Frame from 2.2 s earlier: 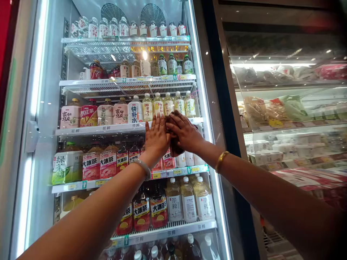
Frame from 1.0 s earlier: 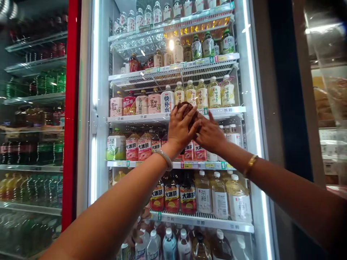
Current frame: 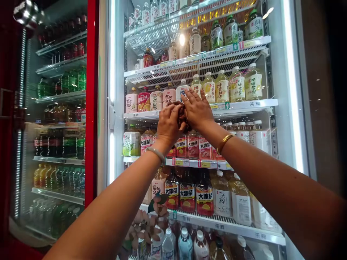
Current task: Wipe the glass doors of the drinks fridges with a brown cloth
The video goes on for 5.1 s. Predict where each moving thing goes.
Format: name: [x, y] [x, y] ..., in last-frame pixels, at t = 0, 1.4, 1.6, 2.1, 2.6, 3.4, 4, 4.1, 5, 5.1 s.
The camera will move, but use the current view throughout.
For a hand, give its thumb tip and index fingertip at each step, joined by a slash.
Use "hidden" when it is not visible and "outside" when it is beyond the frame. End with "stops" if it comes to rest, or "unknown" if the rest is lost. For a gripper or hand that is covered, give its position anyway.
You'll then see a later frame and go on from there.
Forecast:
brown cloth: [178, 116] [167, 110] [170, 119] [168, 128] [170, 129] [161, 121] [153, 115] [163, 126] [158, 124] [169, 135]
left hand: [182, 122]/[181, 107] [171, 113]/[170, 104] [174, 122]/[175, 114] [174, 132]/[175, 125] [174, 134]/[174, 126] [166, 125]/[166, 118] [158, 115]/[153, 109] [167, 128]/[165, 122] [163, 129]/[160, 121] [171, 139]/[172, 131]
right hand: [183, 106]/[179, 95] [177, 113]/[178, 95] [178, 114]/[177, 98] [177, 114]/[178, 101] [177, 116]/[176, 102] [174, 120]/[169, 108] [175, 121]/[170, 109] stops

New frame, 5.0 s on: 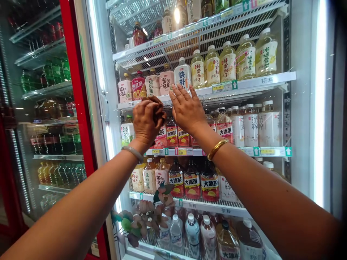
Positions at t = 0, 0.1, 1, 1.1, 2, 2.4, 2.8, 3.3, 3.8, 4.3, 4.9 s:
brown cloth: [156, 110] [170, 122] [148, 116] [164, 119] [168, 119] [181, 128] [205, 143] [233, 180] [247, 186] [262, 196] [252, 191]
left hand: [162, 115]/[159, 105] [172, 126]/[172, 117] [153, 117]/[148, 108] [166, 124]/[163, 115] [173, 123]/[171, 116] [186, 132]/[184, 124] [213, 151]/[211, 140] [237, 193]/[241, 183] [252, 197]/[260, 189] [269, 208]/[279, 202] [260, 202]/[267, 196]
right hand: [173, 107]/[168, 92] [174, 107]/[168, 93] [174, 108]/[169, 93] [174, 107]/[169, 93] [181, 123]/[174, 110] [203, 133]/[196, 119] [228, 148]/[222, 131] [253, 179]/[249, 162] [270, 188]/[259, 172] [275, 189]/[271, 173] [280, 191]/[277, 175]

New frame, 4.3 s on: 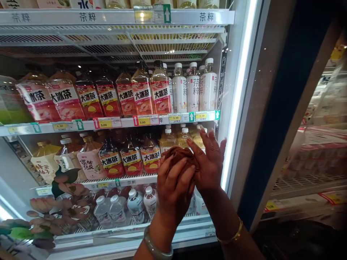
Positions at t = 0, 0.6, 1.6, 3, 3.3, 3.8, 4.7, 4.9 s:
brown cloth: [179, 163] [170, 160] [165, 155] [179, 166] [151, 159] [157, 166] [163, 170] [135, 162]
left hand: [185, 173]/[190, 166] [178, 170]/[180, 163] [172, 167]/[174, 157] [186, 177]/[189, 171] [159, 169]/[157, 158] [164, 170]/[159, 170] [167, 179]/[166, 176] [145, 169]/[138, 163]
right hand: [192, 153]/[188, 137] [197, 154]/[194, 139] [197, 156]/[194, 140] [196, 157]/[192, 139] [190, 161]/[188, 141] [184, 161]/[181, 144] [178, 164]/[172, 148] [178, 165]/[173, 148]

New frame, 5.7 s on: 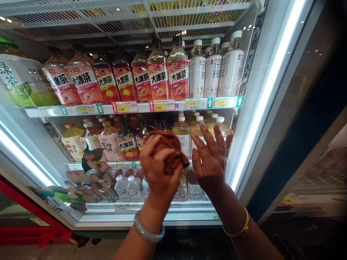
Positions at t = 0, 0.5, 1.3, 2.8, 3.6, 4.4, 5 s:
brown cloth: [168, 150] [160, 147] [180, 152] [157, 145] [183, 157] [179, 156] [172, 154]
left hand: [178, 159]/[175, 152] [170, 154]/[166, 147] [186, 160]/[189, 156] [163, 152]/[160, 145] [190, 164]/[191, 160] [185, 165]/[186, 160] [180, 164]/[180, 159]
right hand: [197, 150]/[192, 133] [196, 149]/[190, 133] [199, 148]/[207, 124] [203, 150]/[208, 126] [203, 149]/[208, 126] [204, 149]/[205, 127] [203, 150]/[205, 128]

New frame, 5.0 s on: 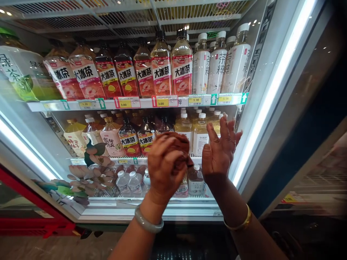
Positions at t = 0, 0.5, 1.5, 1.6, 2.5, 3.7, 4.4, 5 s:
brown cloth: [175, 149] [189, 159] [185, 151] [166, 143] [179, 145] [193, 156] [192, 143] [203, 140]
left hand: [182, 160]/[183, 155] [197, 167]/[201, 163] [189, 160]/[194, 154] [174, 151]/[175, 143] [188, 155]/[189, 149] [200, 166]/[205, 160] [197, 151]/[198, 142] [210, 152]/[217, 143]
right hand: [207, 146]/[209, 123] [208, 147]/[207, 125] [206, 146]/[206, 125] [206, 147]/[206, 125] [206, 146]/[206, 126] [210, 146]/[205, 128] [223, 143]/[222, 124] [238, 143]/[238, 124]

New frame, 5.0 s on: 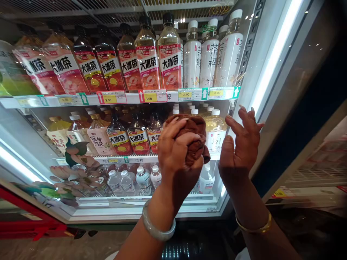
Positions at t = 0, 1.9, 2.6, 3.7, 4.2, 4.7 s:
brown cloth: [190, 137] [207, 137] [241, 125] [258, 130] [246, 144] hidden
left hand: [198, 149]/[203, 141] [229, 166]/[221, 133] [193, 148]/[185, 123] [199, 148]/[192, 123] [197, 152]/[192, 129] [193, 163]/[193, 143]

